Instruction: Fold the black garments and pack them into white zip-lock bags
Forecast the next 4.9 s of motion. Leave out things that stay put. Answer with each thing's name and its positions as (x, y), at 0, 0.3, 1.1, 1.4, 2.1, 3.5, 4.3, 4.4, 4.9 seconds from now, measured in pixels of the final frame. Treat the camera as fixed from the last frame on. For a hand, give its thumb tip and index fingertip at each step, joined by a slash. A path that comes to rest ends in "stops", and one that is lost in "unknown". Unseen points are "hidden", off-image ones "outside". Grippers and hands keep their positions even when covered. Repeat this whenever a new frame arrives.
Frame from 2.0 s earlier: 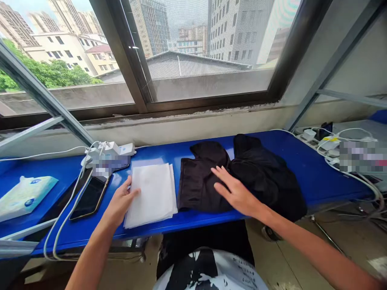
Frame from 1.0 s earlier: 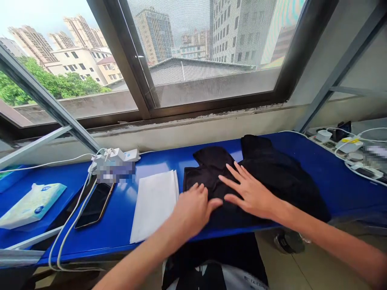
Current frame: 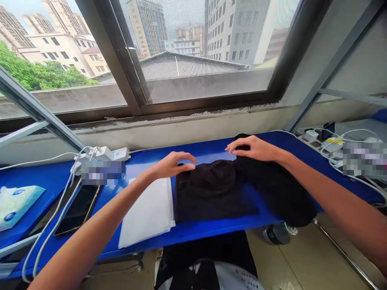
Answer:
black garment: (212, 191) (212, 189) (210, 184) (213, 181) (219, 191) (217, 203) (222, 237) (224, 238) (211, 210)
left hand: (197, 169)/(199, 164) (200, 164)/(203, 163) (189, 198)/(193, 196) (180, 188)/(188, 190) (188, 189)/(200, 184) (198, 206)/(203, 194) (219, 215)/(230, 222) (220, 214)/(230, 210) (193, 202)/(192, 189)
right hand: (230, 161)/(226, 159) (219, 159)/(216, 158) (240, 184)/(236, 189) (241, 177)/(237, 181) (247, 219)/(236, 214) (208, 185)/(209, 183) (225, 241)/(202, 191) (214, 232)/(201, 209) (212, 202)/(206, 195)

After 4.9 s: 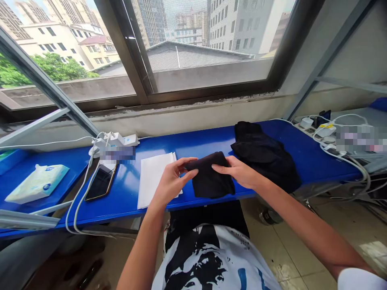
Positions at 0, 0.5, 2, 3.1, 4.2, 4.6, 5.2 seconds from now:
black garment: (212, 176) (220, 177) (210, 188) (217, 182) (233, 172) (221, 168) (218, 170)
white zip-lock bag with logo: hidden hidden (162, 173) (190, 165) (209, 169) (213, 164) (218, 172)
left hand: (197, 169)/(196, 161) (175, 174)/(175, 176) (173, 177)/(174, 178) (195, 194)/(205, 168) (201, 171)/(193, 152) (203, 177)/(201, 160) (215, 190)/(211, 172)
right hand: (213, 167)/(208, 166) (219, 165)/(215, 166) (209, 183)/(206, 176) (210, 175)/(208, 169) (219, 169)/(211, 163) (212, 178)/(213, 155) unknown

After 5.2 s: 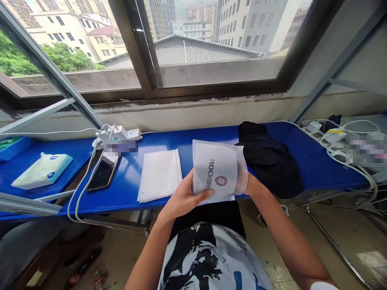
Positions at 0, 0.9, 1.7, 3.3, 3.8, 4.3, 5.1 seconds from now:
white zip-lock bag with logo: (218, 172) (208, 173) (185, 164) (234, 187) (235, 191) (201, 171) (167, 132)
left hand: (214, 190)/(210, 171) (206, 181)/(202, 174) (190, 171)/(185, 163) unknown

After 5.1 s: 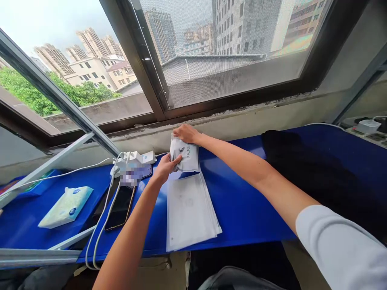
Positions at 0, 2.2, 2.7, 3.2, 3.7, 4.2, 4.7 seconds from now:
black garment: hidden hidden hidden hidden (307, 177) (306, 170) (258, 185)

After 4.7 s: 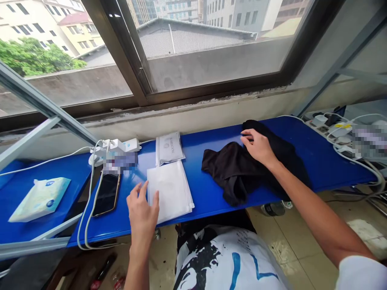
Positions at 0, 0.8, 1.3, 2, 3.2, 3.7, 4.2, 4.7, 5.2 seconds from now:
stack of white zip-lock bags: (170, 191) (170, 191) (170, 191) (170, 191) (170, 191) (170, 191) (170, 191) (171, 198) (160, 187)
black garment: (233, 169) (229, 168) (209, 171) (203, 159) (213, 93) (228, 149) (222, 164) stops
left hand: (154, 190)/(147, 182) (187, 161)/(197, 159) (196, 168)/(201, 162) (170, 153)/(180, 151) (166, 85)/(176, 74) (176, 101)/(180, 96) (187, 173)/(185, 163) (159, 199)/(153, 193) (152, 202)/(140, 191)
right hand: (242, 136)/(242, 136) (266, 139)/(266, 140) (250, 149)/(244, 150) (222, 163)/(212, 163) (274, 65)/(267, 68) unknown

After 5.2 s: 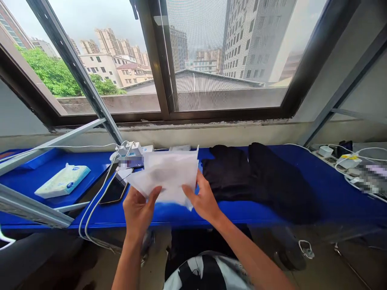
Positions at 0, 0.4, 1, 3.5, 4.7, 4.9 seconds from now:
stack of white zip-lock bags: (169, 177) (167, 177) (173, 190) stops
black garment: (227, 173) (227, 173) (227, 173) (227, 173) (227, 173) (225, 189)
left hand: (160, 185)/(152, 178) (163, 187)/(157, 177) (207, 199)/(216, 192) (249, 214)/(261, 218) (213, 166)/(212, 163) (214, 166)/(214, 165)
right hand: (183, 186)/(184, 168) (184, 191)/(184, 168) (226, 200)/(221, 183) (213, 169)/(208, 166) (241, 170)/(236, 165) (236, 168)/(237, 168)

